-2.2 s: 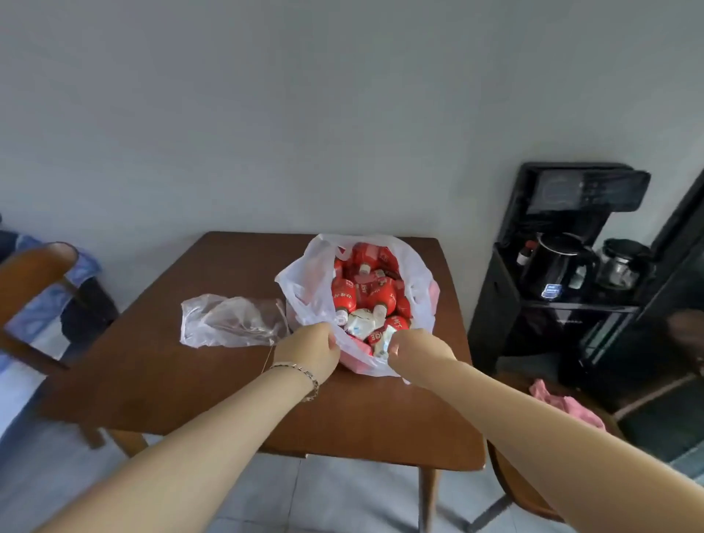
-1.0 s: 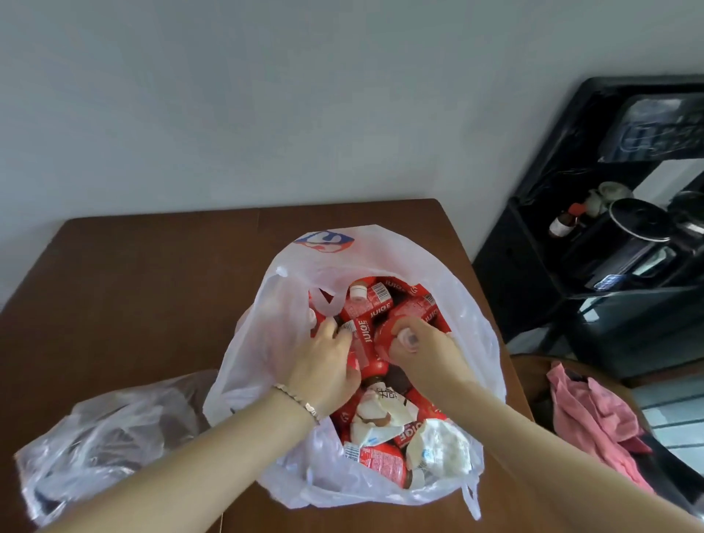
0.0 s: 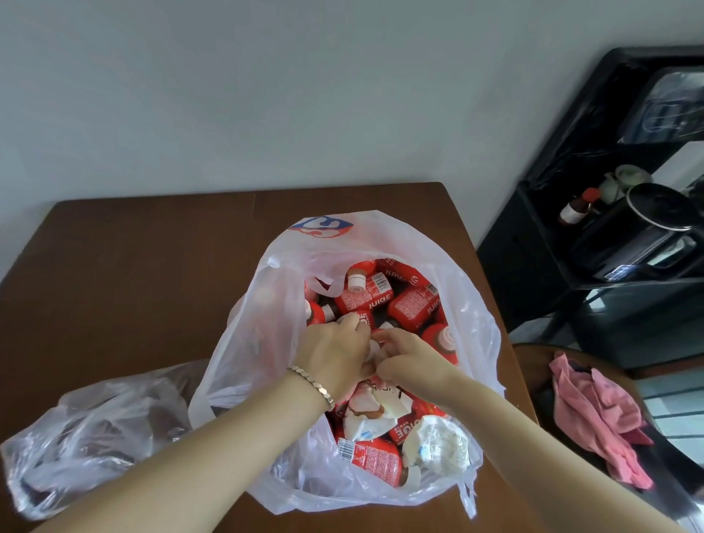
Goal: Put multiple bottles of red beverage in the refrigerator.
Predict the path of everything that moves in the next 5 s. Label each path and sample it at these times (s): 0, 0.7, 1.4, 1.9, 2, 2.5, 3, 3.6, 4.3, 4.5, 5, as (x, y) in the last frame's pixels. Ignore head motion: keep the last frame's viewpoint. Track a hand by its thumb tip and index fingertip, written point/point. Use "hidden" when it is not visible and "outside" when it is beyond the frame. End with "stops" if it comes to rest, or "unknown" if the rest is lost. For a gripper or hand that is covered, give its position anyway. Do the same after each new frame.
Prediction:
red juice bottle: (359, 321) (342, 400) (330, 423) outside outside hidden hidden hidden hidden hidden hidden
red juice bottle: (374, 360) (404, 359) (393, 343) outside outside hidden hidden hidden hidden hidden hidden
red juice bottle: (440, 341) (439, 347) (440, 377) (475, 527) outside hidden hidden hidden hidden hidden hidden
left hand: (378, 347)/(362, 323) (392, 355)/(375, 333) (381, 343)/(345, 331) (429, 471)/(376, 424) outside/(444, 517) unknown
right hand: (377, 372)/(360, 347) (449, 354)/(426, 325) (413, 350)/(438, 340) (464, 455)/(511, 452) outside unknown

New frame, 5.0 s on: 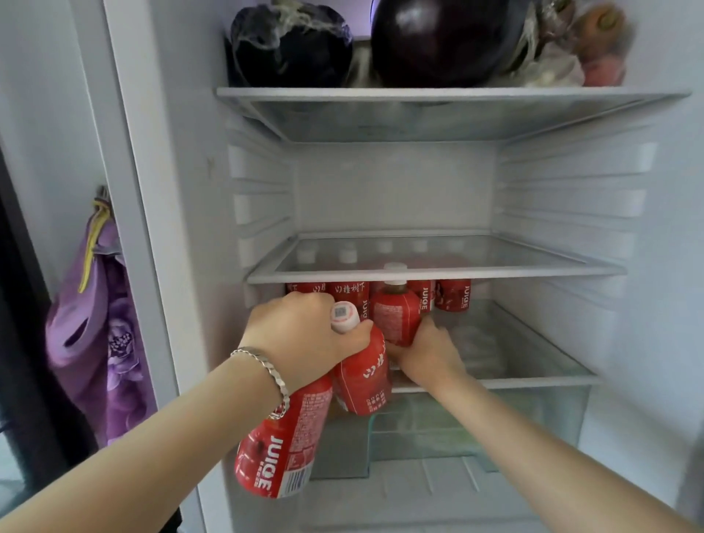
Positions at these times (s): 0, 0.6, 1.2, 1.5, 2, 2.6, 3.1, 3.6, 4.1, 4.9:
red juice bottle: (284, 437) (297, 426) (391, 371) (411, 369) (415, 346) (445, 300) (442, 292) (434, 291) (429, 288) (555, 326)
red juice bottle: (361, 368) (370, 361) (445, 352) (452, 348) (466, 347) (483, 308) (468, 291) (468, 295) (468, 297) (602, 327)
red juice bottle: (395, 313) (388, 299) stops
left hand: (375, 317)/(329, 327) (383, 312)/(336, 327) (427, 269)/(384, 290) (400, 275)/(394, 294) (426, 359)/(420, 315) (423, 328)/(449, 280) (417, 317)/(456, 284) (413, 311)/(448, 280) (422, 327)/(442, 310) outside
right hand: (370, 342)/(411, 321) (387, 329)/(385, 317) (407, 358)/(431, 304) (415, 352)/(437, 302) (423, 350)/(449, 302) (449, 309)/(491, 282) (463, 329)/(464, 313) (464, 329)/(470, 294) (475, 328)/(469, 308) outside

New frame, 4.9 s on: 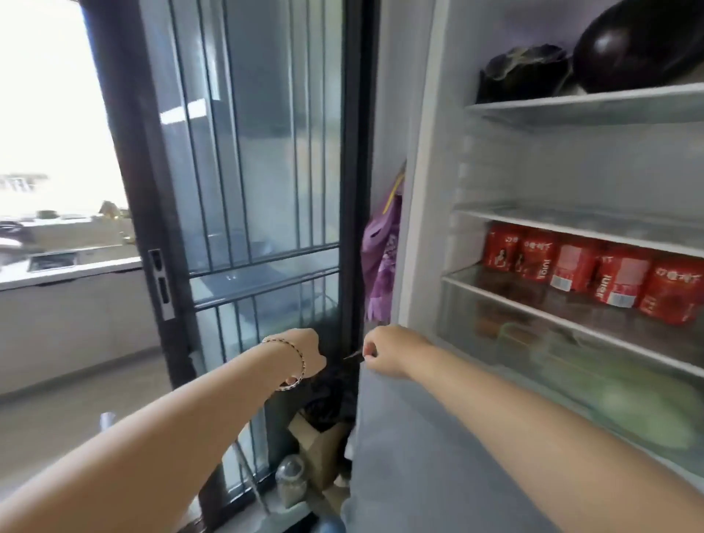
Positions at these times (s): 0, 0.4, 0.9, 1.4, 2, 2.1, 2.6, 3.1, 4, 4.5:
left hand: (315, 353)/(300, 365) outside unknown
right hand: (369, 354)/(362, 360) outside unknown

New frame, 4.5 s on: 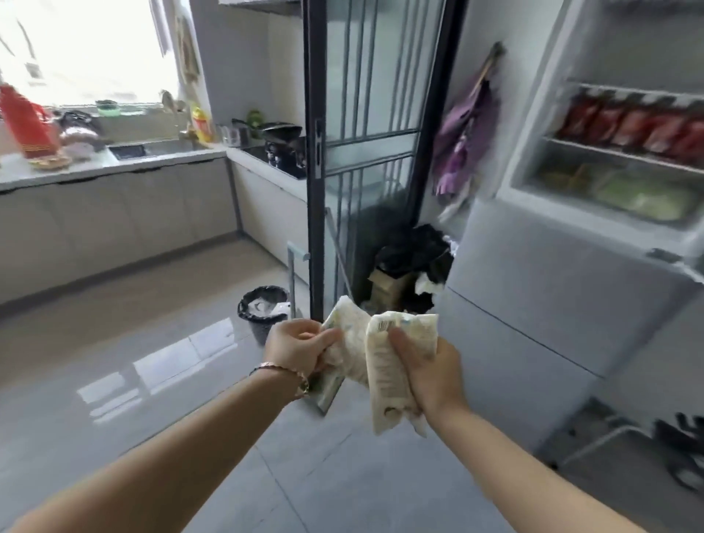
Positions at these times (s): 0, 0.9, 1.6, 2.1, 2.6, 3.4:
white drink pouch: (347, 339) (571, 181) (625, 158) (655, 163) outside (622, 112)
white drink pouch: (396, 368) (569, 210) (615, 186) (629, 191) (675, 186) (623, 145)
left hand: (341, 330)/(332, 339) (558, 174)/(553, 176) (609, 131)/(612, 132) (623, 149)/(611, 159) (614, 153)/(610, 168) (596, 131)/(586, 139)
right hand: (386, 326)/(389, 342) (562, 174)/(569, 177) (618, 151)/(623, 154) (628, 151)/(635, 160) (676, 141)/(676, 152) (609, 111)/(616, 111)

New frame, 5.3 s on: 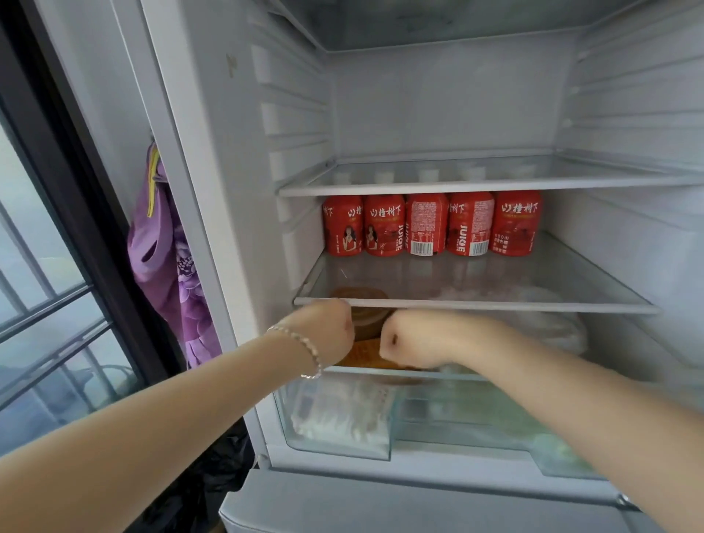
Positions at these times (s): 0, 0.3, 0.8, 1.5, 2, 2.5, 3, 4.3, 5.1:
clear crisper drawer: (462, 418) (474, 418) (469, 378) (458, 353) (490, 419) hidden hidden hidden hidden
left hand: (342, 322)/(340, 326) (417, 386)/(381, 373) (418, 341)/(394, 277) (398, 320)/(389, 275) outside unknown
right hand: (379, 357)/(393, 374) (434, 397)/(491, 407) (451, 344)/(498, 369) (465, 343)/(466, 345) outside unknown

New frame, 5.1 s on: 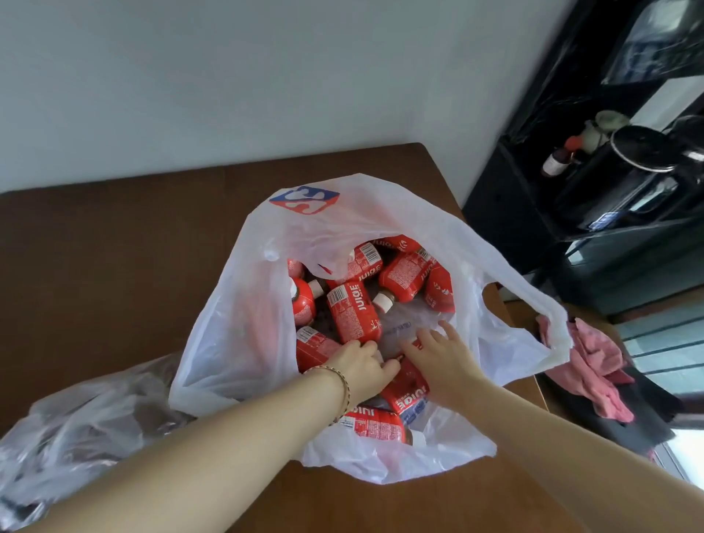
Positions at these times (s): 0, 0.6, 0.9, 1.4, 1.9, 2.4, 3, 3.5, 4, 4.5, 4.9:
red juice bottle: (317, 349) (300, 366) (301, 359) (302, 347) (303, 333) (309, 393) (350, 528) hidden hidden hidden hidden
red juice bottle: (405, 387) (380, 367) (395, 379) (423, 410) (405, 344) (386, 327) outside hidden hidden hidden hidden
red juice bottle: (376, 425) (376, 425) (376, 425) (376, 425) (370, 423) (388, 410) outside hidden hidden hidden hidden
left hand: (368, 370)/(389, 351) (350, 363)/(347, 345) (387, 404)/(361, 355) (397, 447)/(377, 401) (398, 339)/(373, 312) (373, 322)/(334, 296) outside/(490, 477) unknown
right hand: (410, 374)/(397, 337) (386, 396)/(398, 380) (385, 375)/(395, 366) (407, 373)/(406, 384) (407, 428)/(404, 427) (396, 405)/(399, 380) outside/(681, 519) unknown

